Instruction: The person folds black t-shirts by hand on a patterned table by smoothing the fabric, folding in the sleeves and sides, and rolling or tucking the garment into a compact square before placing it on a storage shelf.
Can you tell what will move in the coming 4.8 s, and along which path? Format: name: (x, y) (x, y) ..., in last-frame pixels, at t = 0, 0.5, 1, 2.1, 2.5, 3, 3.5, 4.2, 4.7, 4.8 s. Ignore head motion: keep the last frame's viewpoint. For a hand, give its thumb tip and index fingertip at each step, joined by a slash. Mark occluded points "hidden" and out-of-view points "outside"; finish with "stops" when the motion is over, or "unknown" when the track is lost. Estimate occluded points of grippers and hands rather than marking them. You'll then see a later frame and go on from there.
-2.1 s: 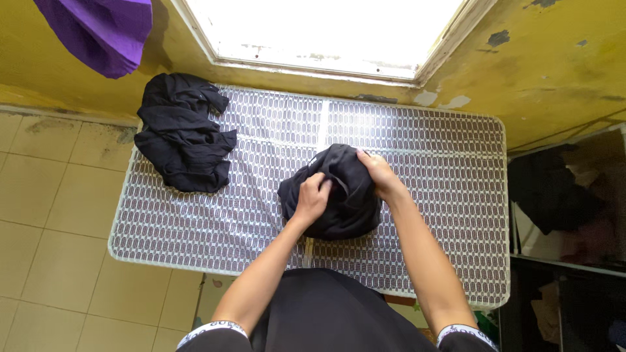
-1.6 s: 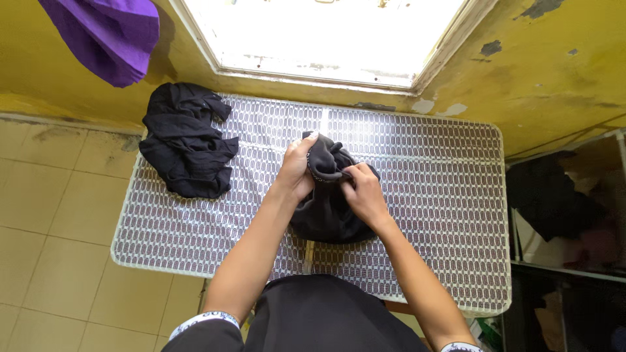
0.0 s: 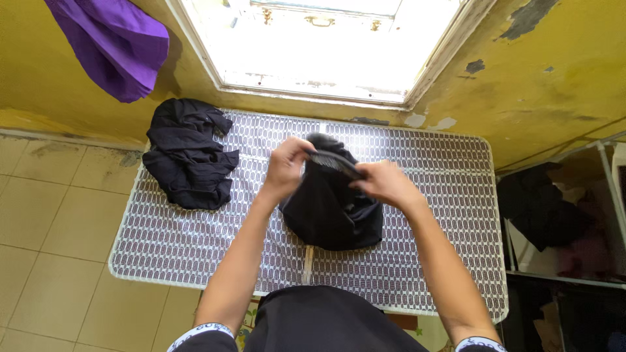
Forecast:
left hand: (306, 153)/(313, 150) (319, 163)/(317, 135) (282, 199)/(279, 196) (324, 164)/(326, 161) (333, 200)/(332, 190) (346, 193)/(340, 191) (320, 154)/(315, 161) (336, 193)/(334, 184) (338, 193)/(336, 196) (339, 209)/(334, 207)
right hand: (355, 188)/(355, 182) (360, 160)/(363, 152) (362, 200)/(366, 184) (341, 200)/(352, 176) (353, 198)/(352, 181) (348, 196)/(350, 176) (362, 212)/(358, 195) (357, 190)/(349, 194) (341, 210)/(341, 199) (345, 208)/(343, 201)

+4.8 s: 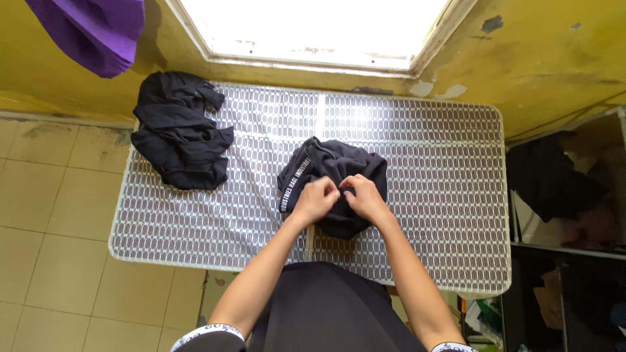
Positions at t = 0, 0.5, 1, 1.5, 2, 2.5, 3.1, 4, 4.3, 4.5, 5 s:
black t-shirt with white-lettered trim: (335, 184) (329, 184) (335, 185) (333, 188) (337, 186) (330, 188) (339, 189) stops
left hand: (339, 193)/(334, 191) (319, 174)/(324, 177) (340, 183)/(329, 173) (318, 169)/(321, 174) (311, 176)/(311, 170) (321, 194)/(320, 185) (330, 181)/(325, 171) (313, 183)/(328, 172) (316, 188)/(328, 184) (306, 215)/(313, 208) (329, 195)/(327, 193)
right hand: (345, 192)/(342, 185) (349, 199)/(349, 182) (357, 162)/(346, 164) (353, 184)/(357, 180) (393, 177)/(393, 164) (339, 203)/(333, 170) (384, 173)/(389, 146) (374, 188)/(380, 172) (356, 180)/(355, 176) (364, 185)/(363, 168) (361, 165)/(360, 175)

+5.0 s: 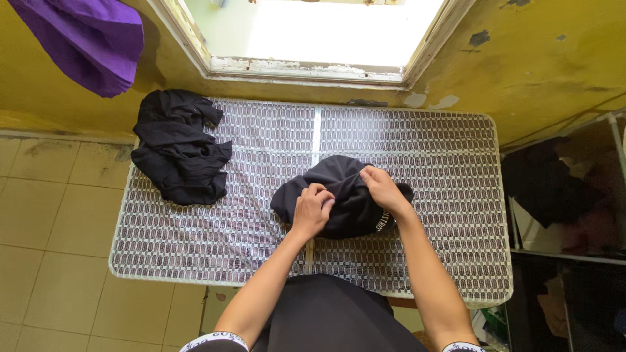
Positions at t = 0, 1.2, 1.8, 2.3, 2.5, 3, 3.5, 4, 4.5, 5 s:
left hand: (331, 202)/(329, 200) (320, 174)/(323, 177) (314, 174)/(326, 179) (335, 178)/(332, 171) (341, 195)/(330, 183) (316, 182)/(317, 181) (324, 186)/(322, 182) (309, 188)/(311, 180) (278, 162)/(276, 163) (292, 198)/(286, 184)
right hand: (361, 172)/(361, 182) (368, 170)/(359, 178) (372, 170)/(366, 177) (341, 189)/(341, 183) (346, 181)/(349, 178) (348, 189)/(340, 183) (355, 187)/(361, 175) (365, 188)/(361, 179) (354, 177)/(356, 166) (354, 228)/(351, 192)

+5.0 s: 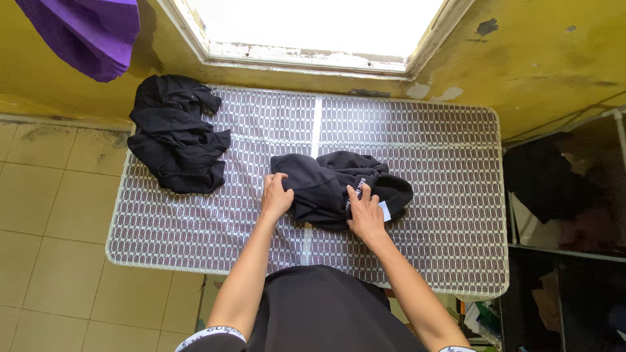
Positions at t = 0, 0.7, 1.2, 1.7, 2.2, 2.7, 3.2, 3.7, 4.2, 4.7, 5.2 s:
black t-shirt with white-lettered trim: (335, 190) (344, 189) (341, 193) (366, 189) (363, 155) (338, 171) (336, 169) (331, 167) (337, 170) stops
left hand: (290, 190)/(284, 176) (302, 185)/(297, 173) (348, 204)/(359, 177) (331, 214)/(340, 187) (293, 130)/(284, 147) (293, 214)/(289, 200) (309, 203)/(310, 203) (248, 173)/(249, 164) (296, 194)/(289, 180) (329, 198)/(321, 184) (322, 190)/(318, 198)
right hand: (351, 222)/(349, 186) (400, 171)/(406, 155) (365, 160)/(370, 147) (404, 125)/(409, 104) (481, 104)/(496, 94) (401, 180)/(401, 168) (355, 195)/(366, 170) (370, 168)/(373, 166) (369, 203)/(378, 186) (329, 186)/(322, 192) (325, 189)/(318, 189)

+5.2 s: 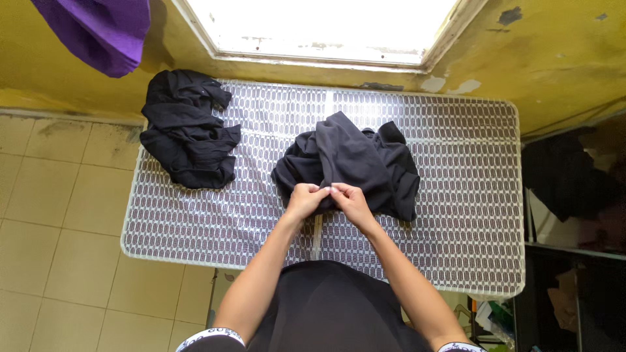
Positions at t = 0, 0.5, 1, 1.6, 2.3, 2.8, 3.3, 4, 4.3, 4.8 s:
black t-shirt with white-lettered trim: (347, 168) (339, 159) (338, 168) (353, 154) (344, 144) (371, 113) (365, 172) (355, 190) (354, 183) (348, 179)
left hand: (328, 189)/(324, 197) (261, 146)/(264, 137) (261, 181)/(269, 163) (229, 118)/(227, 115) (241, 103)/(239, 103) (182, 85)/(181, 87) (163, 98)/(159, 96) (271, 119)/(268, 117) (266, 108)/(261, 105) (307, 158)/(303, 147)
right hand: (331, 189)/(324, 188) (400, 206)/(401, 192) (434, 191)/(432, 178) (512, 127)/(520, 113) (491, 92)/(479, 91) outside outside (429, 100)/(421, 93) (408, 87)/(414, 77) (374, 138)/(376, 134)

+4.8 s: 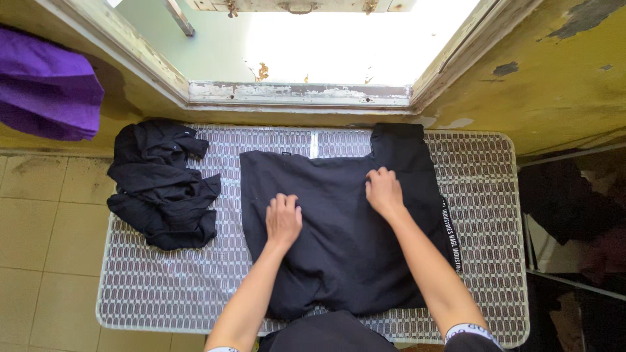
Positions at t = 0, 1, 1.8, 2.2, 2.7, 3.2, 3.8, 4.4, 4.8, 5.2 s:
black t-shirt with white-lettered trim: (342, 230) (350, 232) (355, 228) (351, 237) (362, 232) (355, 236) (348, 252) (357, 247) (350, 233) (350, 230)
left hand: (298, 209)/(294, 198) (324, 296)/(316, 274) (254, 282)/(262, 282) (279, 283)/(282, 273) (284, 276)/(281, 270) (253, 287)/(249, 277) (321, 319)/(323, 315) (312, 311)/(314, 309) (370, 315)/(359, 309) (378, 286)/(371, 287)
right hand: (368, 184)/(370, 179) (328, 277)/(328, 269) (364, 277)/(354, 271) (315, 301)/(309, 275) (295, 286)/(299, 280) (281, 317)/(279, 293) (362, 312)/(364, 303) (427, 300)/(422, 295) (428, 305)/(436, 294) (425, 297)/(430, 285)

